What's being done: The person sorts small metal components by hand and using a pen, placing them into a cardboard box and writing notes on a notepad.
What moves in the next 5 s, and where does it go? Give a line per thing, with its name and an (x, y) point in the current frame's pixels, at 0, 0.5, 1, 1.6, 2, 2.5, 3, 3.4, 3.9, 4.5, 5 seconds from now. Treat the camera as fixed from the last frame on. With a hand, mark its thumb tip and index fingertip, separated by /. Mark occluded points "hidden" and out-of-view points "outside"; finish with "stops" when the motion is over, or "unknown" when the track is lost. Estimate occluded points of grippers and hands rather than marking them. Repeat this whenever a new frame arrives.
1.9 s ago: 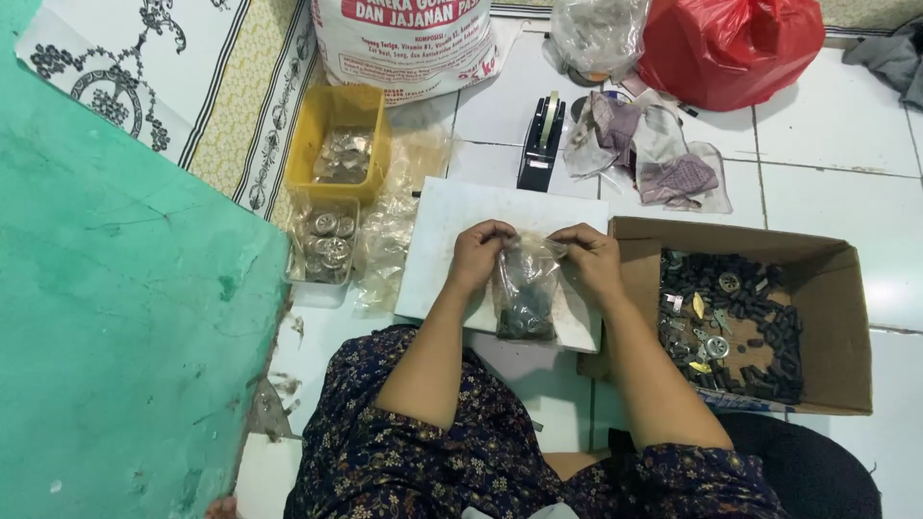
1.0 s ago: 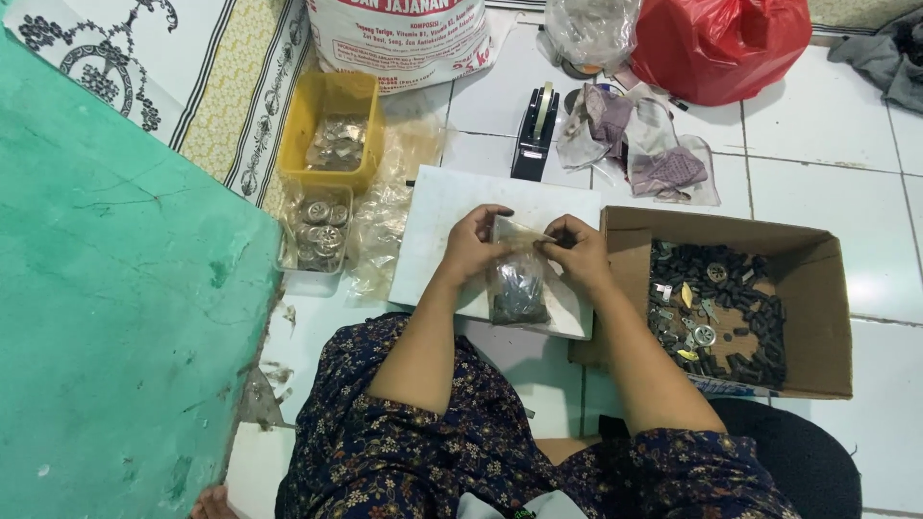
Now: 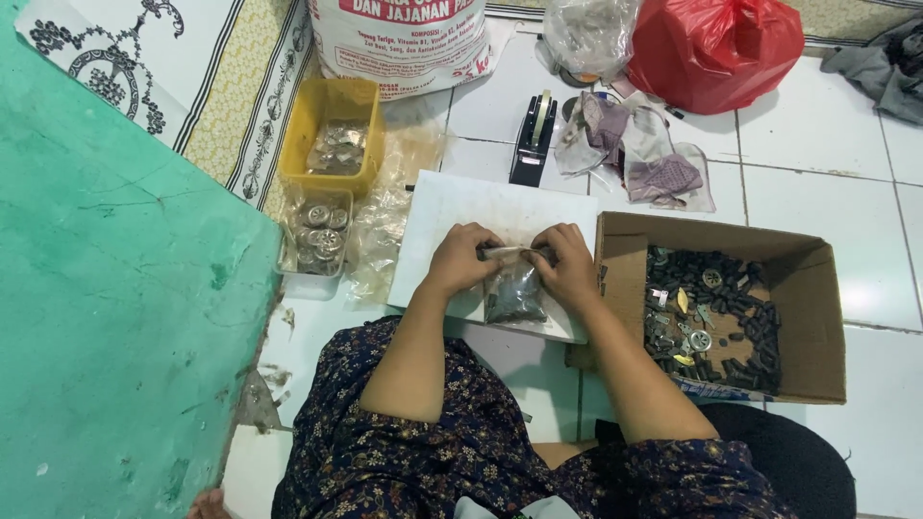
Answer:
small clear plastic bag of dark parts: (513, 287) (513, 271) (505, 269) (514, 289) (514, 288) (517, 289) (519, 292) (527, 284) (527, 279) stops
left hand: (500, 266)/(500, 247) (494, 263)/(496, 249) (498, 264)/(501, 250) (493, 262)/(496, 245) (488, 262)/(493, 255) (501, 269)/(493, 262) (506, 261)/(506, 255) (511, 255)/(508, 248) stops
right hand: (532, 254)/(534, 246) (495, 307)/(492, 269) (488, 309)/(491, 279) (538, 272)/(533, 251) (541, 270)/(534, 250) (551, 285)/(535, 271) (558, 263)/(545, 256) (568, 162)/(574, 161) (555, 158)/(572, 167) (552, 161)/(569, 168) (551, 179)/(566, 183)

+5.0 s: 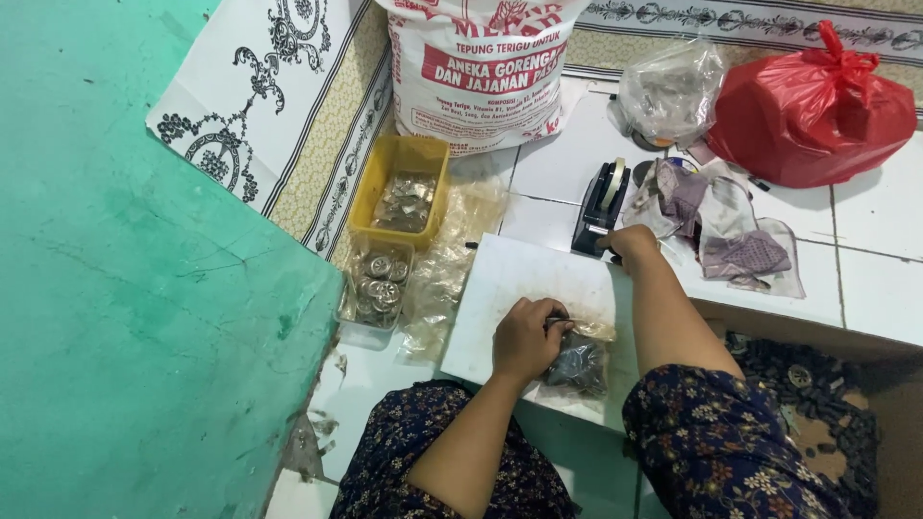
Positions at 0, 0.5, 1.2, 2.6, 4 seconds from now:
piece of clear tape: (598, 239) (601, 231) (569, 330) hidden hidden
left hand: (561, 328)/(562, 320) (565, 334)/(561, 320) (557, 330)/(556, 324) (560, 335)/(556, 301) (546, 351)/(527, 337)
right hand: (601, 241)/(617, 245) (605, 231)/(610, 231) (580, 334)/(581, 332) (579, 376)/(600, 358) (584, 368)/(594, 353)

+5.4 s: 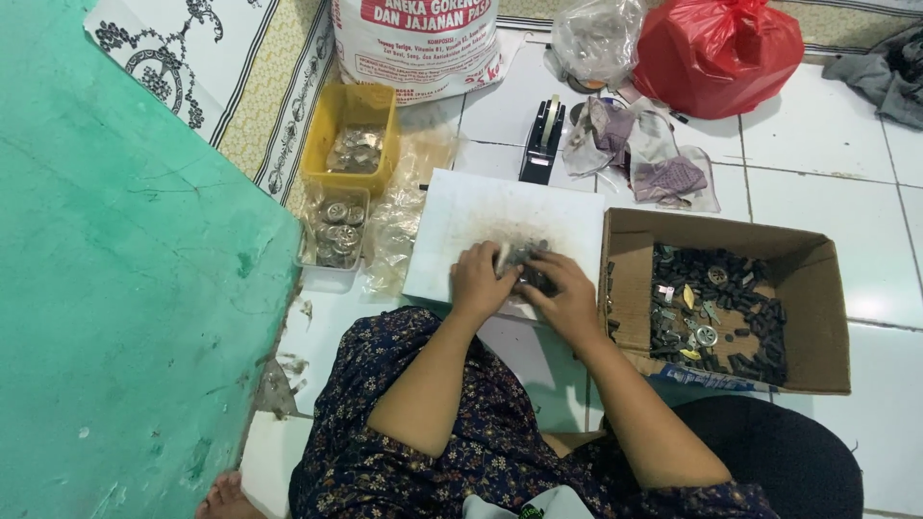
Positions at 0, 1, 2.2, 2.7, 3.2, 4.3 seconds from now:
small clear plastic bag of dark parts: (525, 265) (390, 180) (358, 145) stops
left hand: (515, 270)/(500, 255) (368, 179)/(360, 177) (402, 151)/(406, 137) (679, 254)/(681, 238) (655, 314)/(652, 302) (643, 302)/(653, 297)
right hand: (518, 288)/(526, 260) (402, 163)/(410, 155) (424, 170)/(411, 151) (709, 256)/(713, 241) (724, 320)/(719, 315) (655, 308)/(654, 302)

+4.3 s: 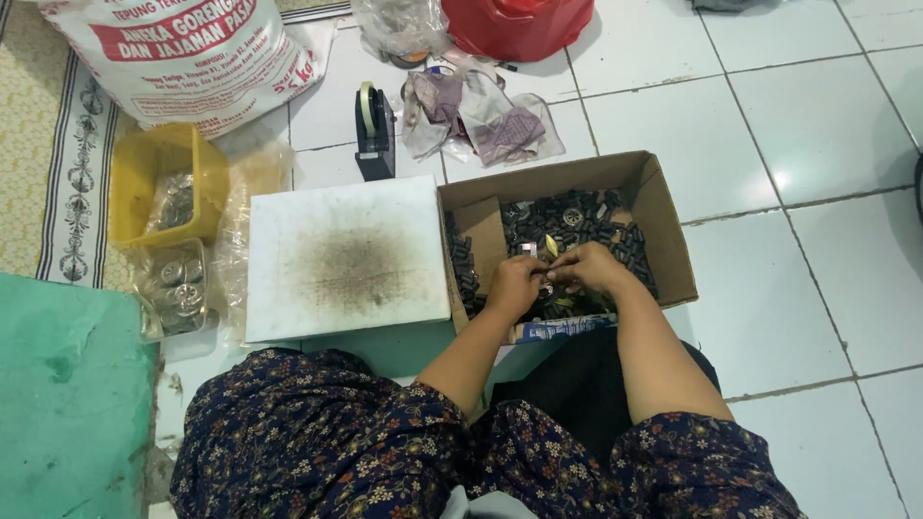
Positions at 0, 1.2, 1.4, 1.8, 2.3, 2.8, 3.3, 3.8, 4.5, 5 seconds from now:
small black component: hidden hidden hidden hidden hidden hidden (536, 248) (522, 264) (436, 312) (438, 311)
left hand: (536, 276)/(544, 269) (533, 273)/(542, 254) (533, 277)/(544, 258) (534, 281)/(538, 252) (530, 259)/(533, 245) (548, 258)/(546, 232) (532, 259)/(526, 245) (527, 272)/(522, 259) (434, 314)/(432, 291) (429, 309)/(433, 300)
right hand: (551, 278)/(551, 271) (564, 270)/(560, 257) (577, 280)/(576, 273) (574, 252)/(567, 231) (593, 239)/(595, 227) (581, 240)/(585, 231) (550, 253)/(551, 239) (570, 266)/(569, 270) (492, 290)/(499, 274) (442, 317)/(450, 305)

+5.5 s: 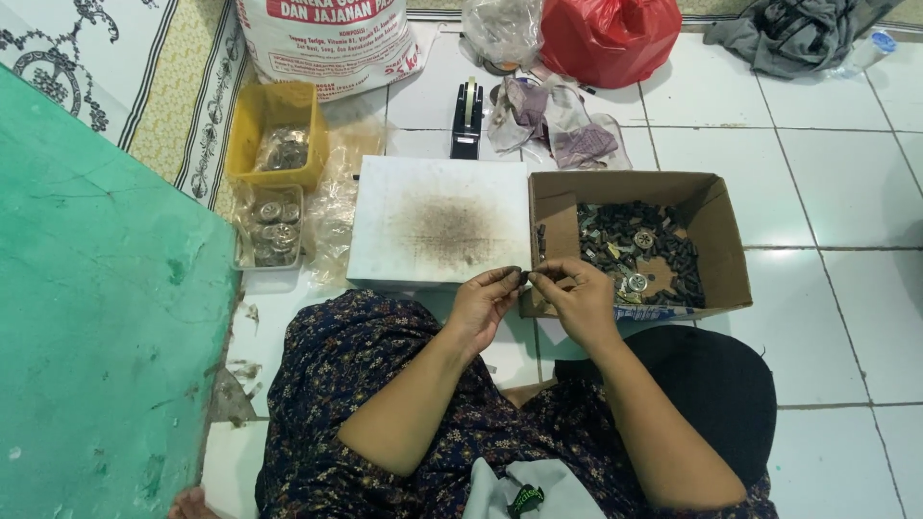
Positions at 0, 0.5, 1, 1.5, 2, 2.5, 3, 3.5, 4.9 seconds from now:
small black component: (524, 277) (519, 278) (521, 277) (484, 250) (391, 201) (362, 166) (371, 167) stops
left hand: (516, 273)/(515, 268) (514, 276)/(514, 272) (516, 279)/(514, 274) (476, 247)/(478, 245) (389, 212)/(389, 206) (384, 197)/(367, 175) (387, 193)/(370, 176) (516, 225)/(522, 210) (587, 262)/(594, 248)
right hand: (537, 275)/(537, 269) (527, 287)/(529, 277) (528, 285)/(529, 276) (486, 265)/(492, 247) (402, 201)/(405, 193) (378, 172)/(377, 167) (392, 181)/(393, 169) (593, 223)/(594, 210) (594, 260)/(594, 263)

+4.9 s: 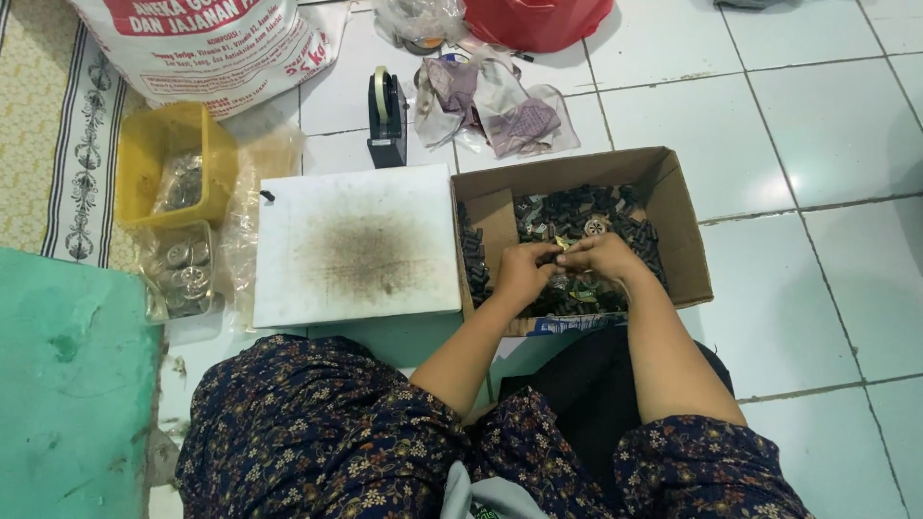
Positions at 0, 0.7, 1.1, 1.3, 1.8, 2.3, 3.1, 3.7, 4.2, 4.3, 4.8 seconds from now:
small black component: hidden (549, 254) (501, 260) (476, 275) (460, 279) (456, 283) (447, 283) (299, 244) (266, 222) stops
left hand: (550, 267)/(556, 249) (543, 261)/(546, 245) (510, 268)/(499, 253) (474, 286)/(466, 270) (465, 289)/(457, 274) (465, 290)/(459, 275) (454, 286)/(446, 273) (296, 252)/(287, 237) (304, 239)/(265, 225) (307, 240)/(267, 224) (322, 225)/(310, 213)
right hand: (560, 260)/(562, 261) (574, 262)/(575, 264) (543, 257)/(549, 248) (502, 265)/(506, 253) (478, 277)/(479, 264) (475, 282)/(473, 273) (455, 277)/(459, 272) (315, 244)/(318, 231) (290, 223)/(287, 215) (289, 223)/(284, 213) (344, 222)/(344, 209)

